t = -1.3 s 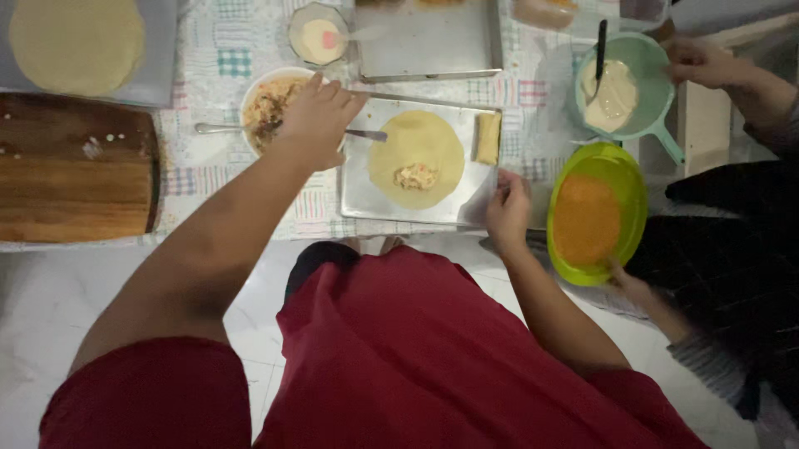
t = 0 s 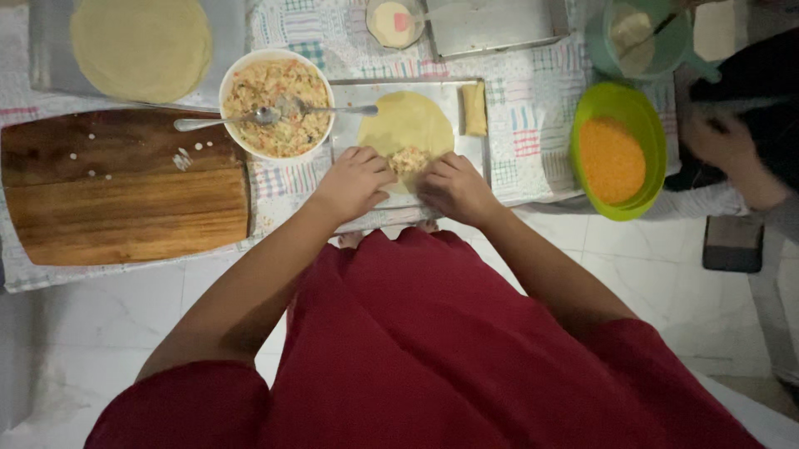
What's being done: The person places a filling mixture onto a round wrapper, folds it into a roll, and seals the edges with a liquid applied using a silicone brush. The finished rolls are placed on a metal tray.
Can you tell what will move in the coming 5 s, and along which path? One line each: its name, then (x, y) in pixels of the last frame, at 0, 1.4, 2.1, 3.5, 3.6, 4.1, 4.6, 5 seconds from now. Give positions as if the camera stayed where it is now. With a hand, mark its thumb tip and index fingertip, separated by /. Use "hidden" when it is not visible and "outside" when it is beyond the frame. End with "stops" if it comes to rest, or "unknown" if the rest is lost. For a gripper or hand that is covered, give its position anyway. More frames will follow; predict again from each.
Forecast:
round yellow wrapper with filling: (406, 140) (406, 133) (399, 131) (409, 125) stops
left hand: (384, 199)/(391, 184) (396, 187)/(396, 179) (396, 185)/(394, 170) (394, 135)/(391, 127) (393, 133)/(393, 119) (402, 159)/(411, 135) (401, 164)/(406, 143) (403, 168)/(405, 141)
right hand: (423, 196)/(424, 187) (412, 194)/(415, 181) (420, 178)/(420, 169) (426, 133)/(429, 128) (425, 133)/(428, 128) (428, 129)/(431, 121) (420, 161)/(416, 138) (426, 176)/(433, 139)

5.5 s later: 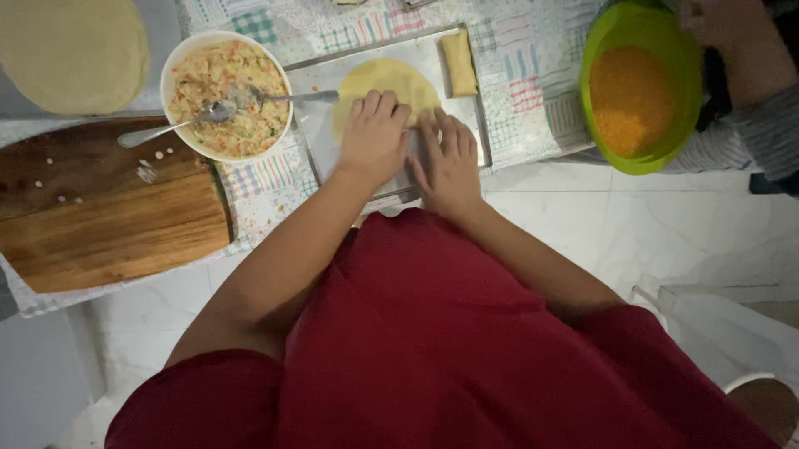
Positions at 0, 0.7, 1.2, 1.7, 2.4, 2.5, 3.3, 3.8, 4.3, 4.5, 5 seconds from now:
left hand: (407, 139)/(406, 115) (404, 138)/(412, 113) (402, 148)/(404, 98) (387, 178)/(367, 140) (392, 167)/(362, 125) (393, 168)/(363, 125) (388, 167)/(371, 120) stops
right hand: (411, 161)/(425, 115) (409, 161)/(427, 117) (412, 162)/(429, 115) (385, 154)/(373, 123) (396, 164)/(389, 121) (396, 161)/(387, 119) (427, 179)/(422, 145) (444, 191)/(434, 168) (449, 198)/(433, 179) (448, 200)/(432, 182) (444, 193)/(429, 171)

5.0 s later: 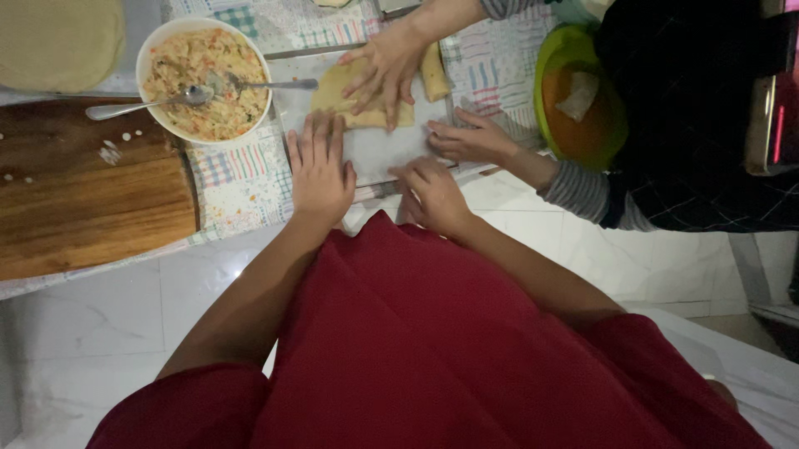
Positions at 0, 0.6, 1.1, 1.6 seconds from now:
right hand: (404, 194)/(391, 170) (385, 178)/(395, 137) (372, 174)/(391, 123) (371, 173)/(389, 122)

